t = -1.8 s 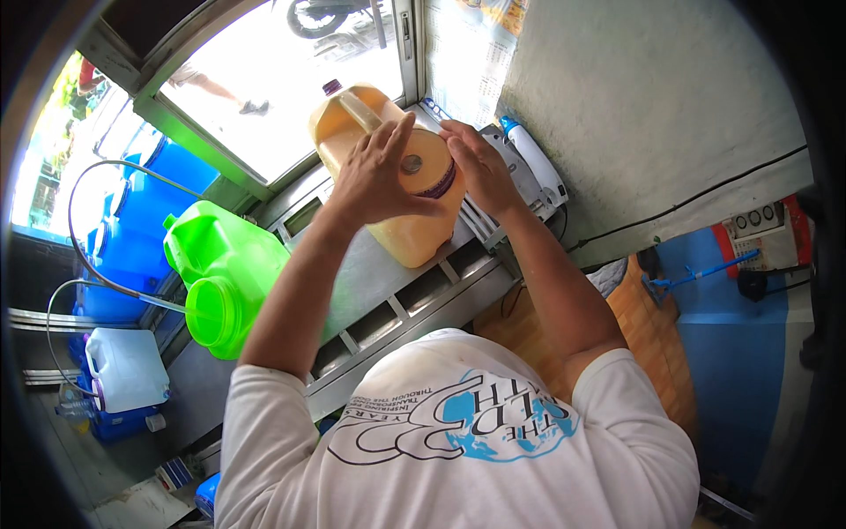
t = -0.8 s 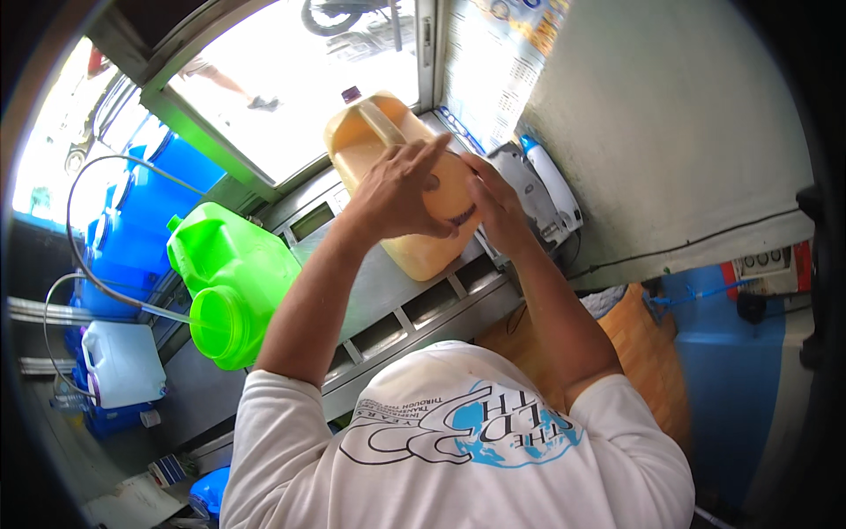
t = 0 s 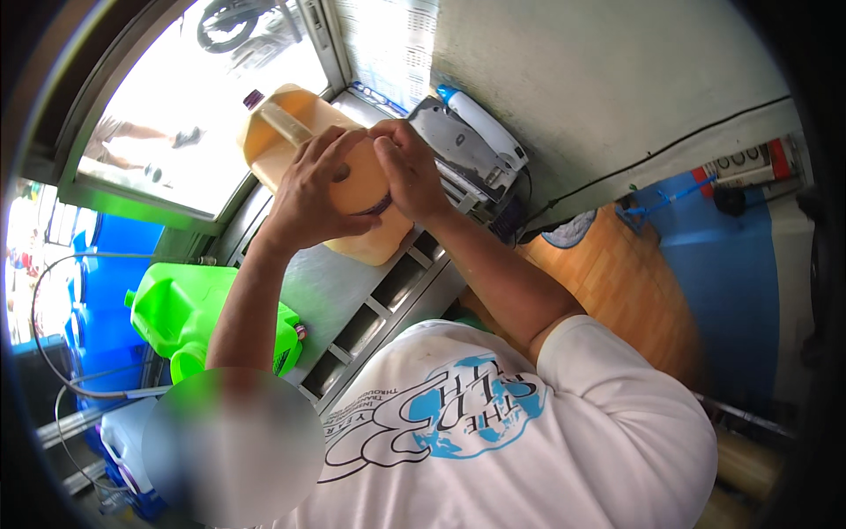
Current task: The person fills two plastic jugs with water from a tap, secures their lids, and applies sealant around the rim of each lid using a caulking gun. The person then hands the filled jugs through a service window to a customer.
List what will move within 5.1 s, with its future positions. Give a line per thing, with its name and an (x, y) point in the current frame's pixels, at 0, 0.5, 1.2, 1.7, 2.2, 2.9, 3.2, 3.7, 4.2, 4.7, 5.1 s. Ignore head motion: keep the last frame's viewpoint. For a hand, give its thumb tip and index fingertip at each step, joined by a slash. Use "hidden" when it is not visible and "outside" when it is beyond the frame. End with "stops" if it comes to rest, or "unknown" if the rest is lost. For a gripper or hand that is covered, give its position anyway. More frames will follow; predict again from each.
small purple seal sleeve: hidden hidden hidden hidden (454, 268) (398, 360) (407, 342) (409, 358) (404, 360) (406, 372) (408, 365)
left hand: (367, 217)/(365, 131) (359, 196)/(357, 104) (397, 290)/(354, 251) (474, 275)/(460, 245) (448, 279)/(441, 270) (399, 369)/(395, 368) (407, 352)/(403, 351) (409, 366)/(406, 366) (405, 370)/(401, 370) (407, 381)/(404, 381) (411, 375)/(406, 374)
right hand: (380, 140)/(373, 135) (464, 224)/(464, 215) (494, 204)/(496, 206) (511, 206)/(507, 203) (507, 233)/(505, 228) (524, 231)/(522, 231) (521, 219)/(509, 211) (528, 241)/(524, 241) (502, 215)/(487, 209) (497, 235)/(491, 232) (503, 212)/(503, 213)

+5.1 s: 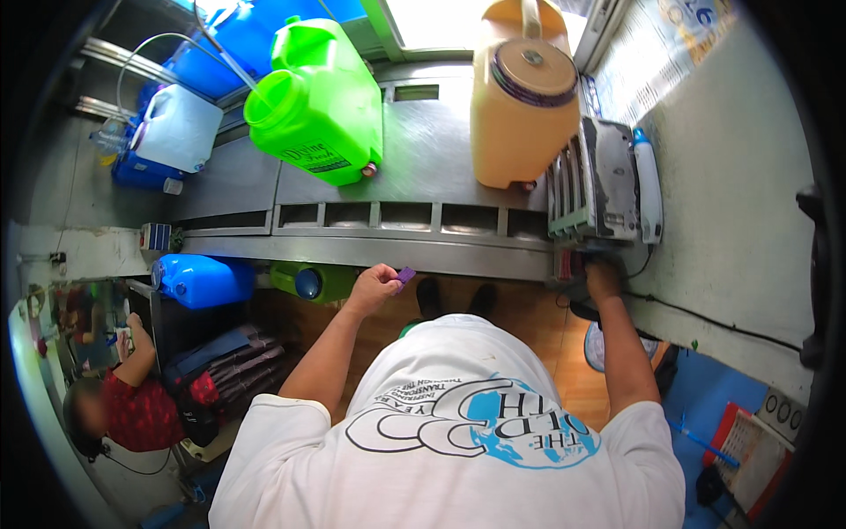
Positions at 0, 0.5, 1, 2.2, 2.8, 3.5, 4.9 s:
small purple seal sleeve: (406, 275) (396, 263) (357, 235) (319, 166) (336, 214) (246, 150) (281, 25)
long purple seal band: hidden hidden hidden (428, 223) (402, 239) (384, 58) (351, 37)
small green spout cap: hidden hidden hidden hidden (343, 210) (337, 16) (308, 26)
left hand: (398, 284)/(397, 279) (392, 266)/(390, 262) (356, 237)/(357, 237) (318, 172)/(314, 171) (333, 220)/(330, 219) (245, 155)/(242, 151) (278, 29)/(278, 31)
right hand: (588, 270)/(587, 271) (596, 256)/(597, 255) (578, 276)/(579, 269) (443, 201)/(436, 197) (362, 198)/(371, 204) (332, 23)/(349, 18) (296, 28)/(312, 22)

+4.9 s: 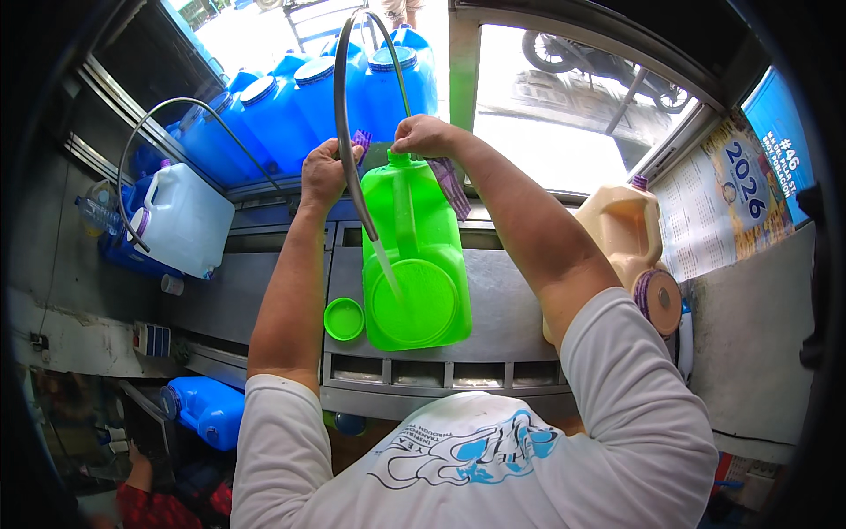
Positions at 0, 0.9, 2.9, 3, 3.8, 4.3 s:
small purple seal sleeve: (361, 143) (397, 144) hidden hidden hidden (397, 157)
long purple seal band: (451, 186) (478, 200) (665, 292) (665, 291) (659, 294) (648, 291)
large green screw lid: (344, 319) (344, 319) (361, 322) (362, 322) (364, 320) (341, 320)
left hand: (358, 149)/(353, 148) (390, 150)/(387, 150) (352, 324)/(354, 323) (348, 323)/(353, 322) (379, 337)/(352, 310) (333, 330)/(336, 307)
right hand: (384, 156)/(398, 147) (467, 157)/(460, 148) (696, 273)/(700, 261) (695, 273)/(699, 262) (693, 275)/(698, 265) (684, 272)/(686, 264)

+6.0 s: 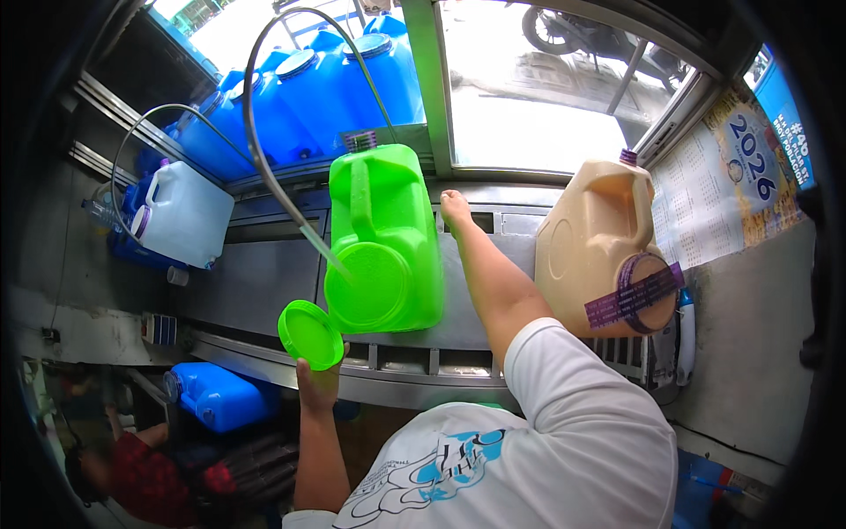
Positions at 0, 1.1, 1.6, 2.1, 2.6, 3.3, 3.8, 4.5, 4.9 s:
large green screw lid: (311, 335) (320, 373) (319, 375) (321, 378) (321, 380) (326, 380) (342, 388) (306, 388) (306, 376)
left hand: (295, 360)/(314, 325) (310, 405)/(318, 371) (302, 411)/(319, 370) (310, 414)/(321, 375) (317, 411)/(320, 376) (324, 412)/(324, 379) (333, 418)/(342, 382) (297, 406)/(304, 387) (297, 412)/(305, 395)
right hand: (441, 193)/(442, 193) (407, 166)/(406, 176) (405, 164)/(406, 170) (427, 171)/(430, 173) (413, 172)/(420, 167) unknown

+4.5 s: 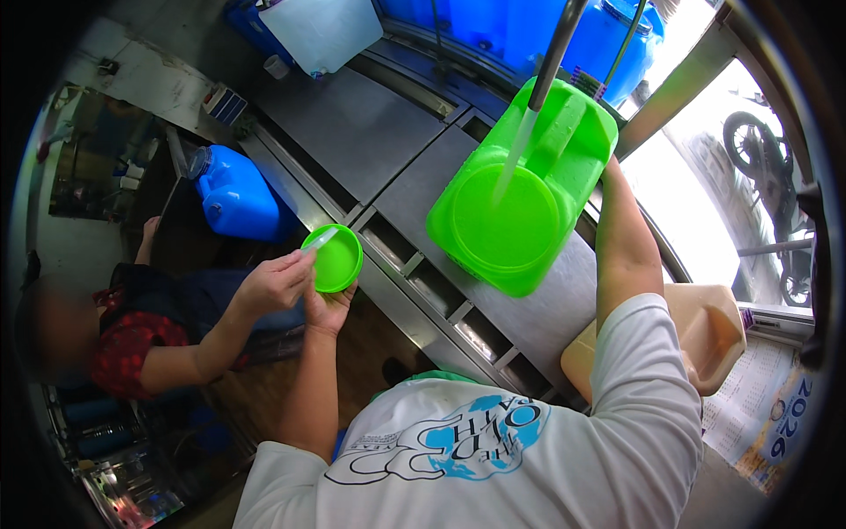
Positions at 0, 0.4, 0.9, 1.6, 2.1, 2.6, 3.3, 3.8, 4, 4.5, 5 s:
large green screw lid: (332, 258) (340, 245) (378, 233) (422, 217) (429, 226) (429, 226) hidden hidden hidden hidden hidden
translucent white inner lid: (319, 242) (319, 242) (350, 219) (399, 211) (421, 203) (432, 220) (508, 229) (492, 259) (458, 260) (483, 260) (479, 257)
left hand: (308, 267)/(328, 252) (302, 271)/(323, 260) (361, 240)/(375, 228) (420, 229)/(411, 193) (416, 209)/(422, 196) (405, 217)/(416, 195) (399, 208)/(429, 205) (302, 225)/(367, 204) (296, 235)/(355, 213) stops

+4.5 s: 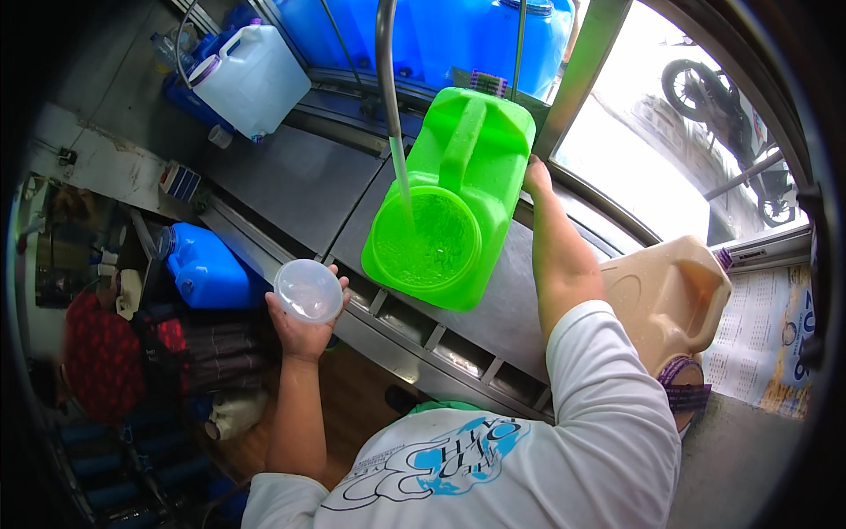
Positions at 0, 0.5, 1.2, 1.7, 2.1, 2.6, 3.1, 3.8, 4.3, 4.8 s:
translucent white inner lid: (308, 291) (304, 291) (305, 294) (303, 295) (302, 293) (306, 281) (312, 269) (325, 250) (341, 241) (439, 243)
left hand: (264, 293)/(309, 262) (258, 293)/(305, 261) (257, 295)/(306, 263) (254, 296)/(302, 262) (254, 294)/(301, 260) (256, 281)/(308, 245) (261, 270)/(316, 231) (281, 256)/(323, 205) (324, 266)/(334, 187) (430, 273)/(460, 196)
right hand: (508, 166)/(527, 155) (525, 177)/(533, 163) (524, 178)/(534, 163) (522, 178)/(534, 164) (523, 178)/(534, 163) (523, 180)/(533, 164) (520, 180)/(535, 166) (521, 181)/(536, 168) (518, 192)/(533, 181) (482, 331)/(484, 325)

